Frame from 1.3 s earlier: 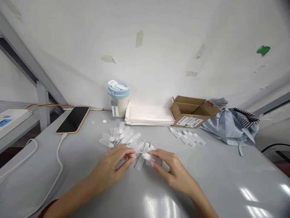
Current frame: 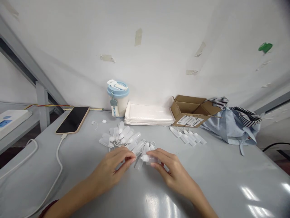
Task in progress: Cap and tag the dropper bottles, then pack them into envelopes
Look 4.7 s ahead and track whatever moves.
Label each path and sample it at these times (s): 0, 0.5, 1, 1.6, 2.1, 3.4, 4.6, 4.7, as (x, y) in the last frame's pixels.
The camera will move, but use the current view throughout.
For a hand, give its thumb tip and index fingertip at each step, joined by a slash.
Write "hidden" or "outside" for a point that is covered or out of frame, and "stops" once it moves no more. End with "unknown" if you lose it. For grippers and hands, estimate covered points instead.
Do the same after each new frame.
small translucent dropper bottle: (150, 159) (150, 160) (150, 159) (149, 160) (148, 159) (152, 148) (154, 142) (154, 142)
small translucent dropper bottle: (175, 132) (175, 132) (175, 132) (175, 132) (175, 132) (175, 132) (171, 138) (165, 142)
left hand: (131, 158)/(134, 163) (132, 159)/(135, 164) (132, 160)/(136, 165) (133, 160)/(136, 166) (133, 160)/(135, 163) (127, 152)/(130, 156) (129, 152)/(132, 155) (129, 153)/(133, 151)
right hand: (153, 162)/(145, 156) (153, 161)/(144, 156) (154, 162)/(143, 157) (154, 162)/(143, 157) (152, 161)/(142, 155) (158, 152)/(145, 148) (170, 139)/(168, 140) (166, 144)/(164, 142)

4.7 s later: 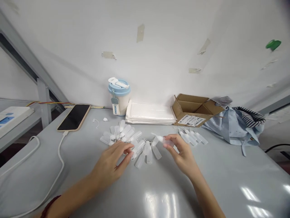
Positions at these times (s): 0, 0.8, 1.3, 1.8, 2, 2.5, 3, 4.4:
small translucent dropper bottle: (166, 141) (150, 155) (150, 157) (149, 157) (149, 158) (148, 156) (149, 157) (145, 147)
small translucent dropper bottle: (184, 137) (184, 137) (184, 137) (184, 137) (184, 137) (184, 137) (184, 137) (175, 137)
left hand: (129, 152)/(134, 150) (131, 154)/(134, 158) (131, 156)/(136, 159) (133, 158)/(137, 161) (132, 158)/(137, 162) (133, 155)/(136, 159) (133, 159)/(137, 163) (128, 155)/(119, 174)
right hand: (166, 143)/(165, 141) (153, 158)/(147, 155) (154, 158)/(147, 159) (155, 159)/(145, 161) (154, 159)/(145, 162) (154, 158)/(145, 159) (153, 158)/(146, 157) (173, 137)/(173, 136)

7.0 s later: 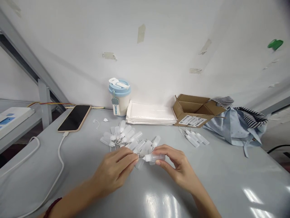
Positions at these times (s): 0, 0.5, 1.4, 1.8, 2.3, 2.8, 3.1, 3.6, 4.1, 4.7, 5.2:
small translucent dropper bottle: (154, 158) (153, 158) (151, 159) (150, 157) (140, 139) stops
small translucent dropper bottle: (193, 141) (193, 141) (193, 141) (193, 141) (192, 139) (188, 142) (176, 145) (157, 162) (159, 162) (154, 165) (154, 163)
left hand: (133, 159)/(139, 161) (134, 160)/(140, 162) (134, 159)/(139, 166) (134, 158)/(138, 162) (130, 147)/(126, 157) (127, 147)/(125, 156) (128, 148)/(128, 156) (132, 154)/(138, 155) (134, 158)/(141, 159) (137, 157)/(136, 158) (136, 157)/(137, 158)
right hand: (157, 160)/(151, 156) (155, 159)/(148, 155) (154, 160)/(147, 159) (152, 159)/(145, 157) (188, 138)/(187, 134) (185, 142)/(184, 139) (172, 143)/(170, 142) (152, 159)/(144, 159) (155, 156)/(151, 147) (150, 162)/(146, 152) (151, 161)/(145, 154)

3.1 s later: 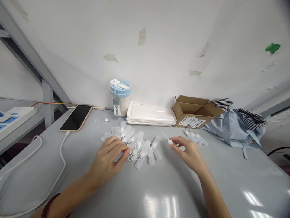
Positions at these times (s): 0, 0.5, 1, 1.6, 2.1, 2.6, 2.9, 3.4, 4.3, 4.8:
small translucent dropper bottle: (175, 145) (156, 160) (158, 161) (153, 163) stops
left hand: (128, 148)/(128, 155) (132, 153)/(138, 154) (134, 157)/(141, 159) (136, 156)/(136, 157) (136, 156)/(137, 157) (137, 157)/(137, 158) (137, 158)/(137, 159) (138, 159)/(138, 159) (136, 161)/(138, 164) (136, 159)/(137, 162)
right hand: (171, 143)/(169, 143) (152, 159)/(144, 158) (154, 156)/(150, 147) (149, 161)/(146, 152) (150, 160)/(145, 153) (150, 161)/(145, 153) (150, 160)/(145, 154) (149, 159)/(145, 154) (148, 161)/(147, 158) (148, 161)/(147, 155)

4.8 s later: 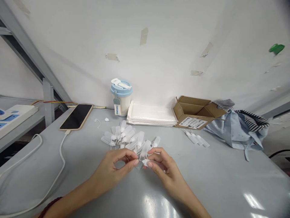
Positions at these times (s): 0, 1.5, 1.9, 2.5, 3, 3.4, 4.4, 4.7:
small translucent dropper bottle: (152, 163) (150, 168) (147, 156) (146, 148) stops
small translucent dropper bottle: (191, 137) (191, 137) (191, 137) (195, 138) (193, 140) (176, 142) (153, 160) (153, 161)
left hand: (136, 160)/(137, 163) (138, 165)/(137, 172) (131, 156)/(132, 161) (130, 155)/(133, 152) (130, 155)/(136, 155) (131, 157)/(136, 147) (137, 160)/(141, 164) (138, 161)/(142, 165)
right hand: (148, 162)/(147, 156) (146, 165)/(147, 164) (164, 155)/(155, 146) (190, 134)/(192, 133) (190, 140)/(189, 137) (174, 140)/(170, 141) (156, 153)/(153, 165) (155, 154)/(153, 166)

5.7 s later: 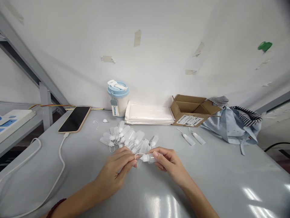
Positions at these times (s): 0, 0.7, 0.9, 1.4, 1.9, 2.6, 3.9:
left hand: (134, 160)/(137, 169) (134, 160)/(136, 174) (135, 160)/(136, 174) (134, 161)/(133, 175) (136, 161)/(139, 163) (132, 161)/(139, 165) (117, 139)/(118, 144)
right hand: (153, 151)/(148, 162) (154, 151)/(148, 161) (154, 153)/(149, 163) (151, 156)/(147, 164) (151, 153)/(146, 161) (147, 156)/(145, 166) (184, 143)/(182, 141)

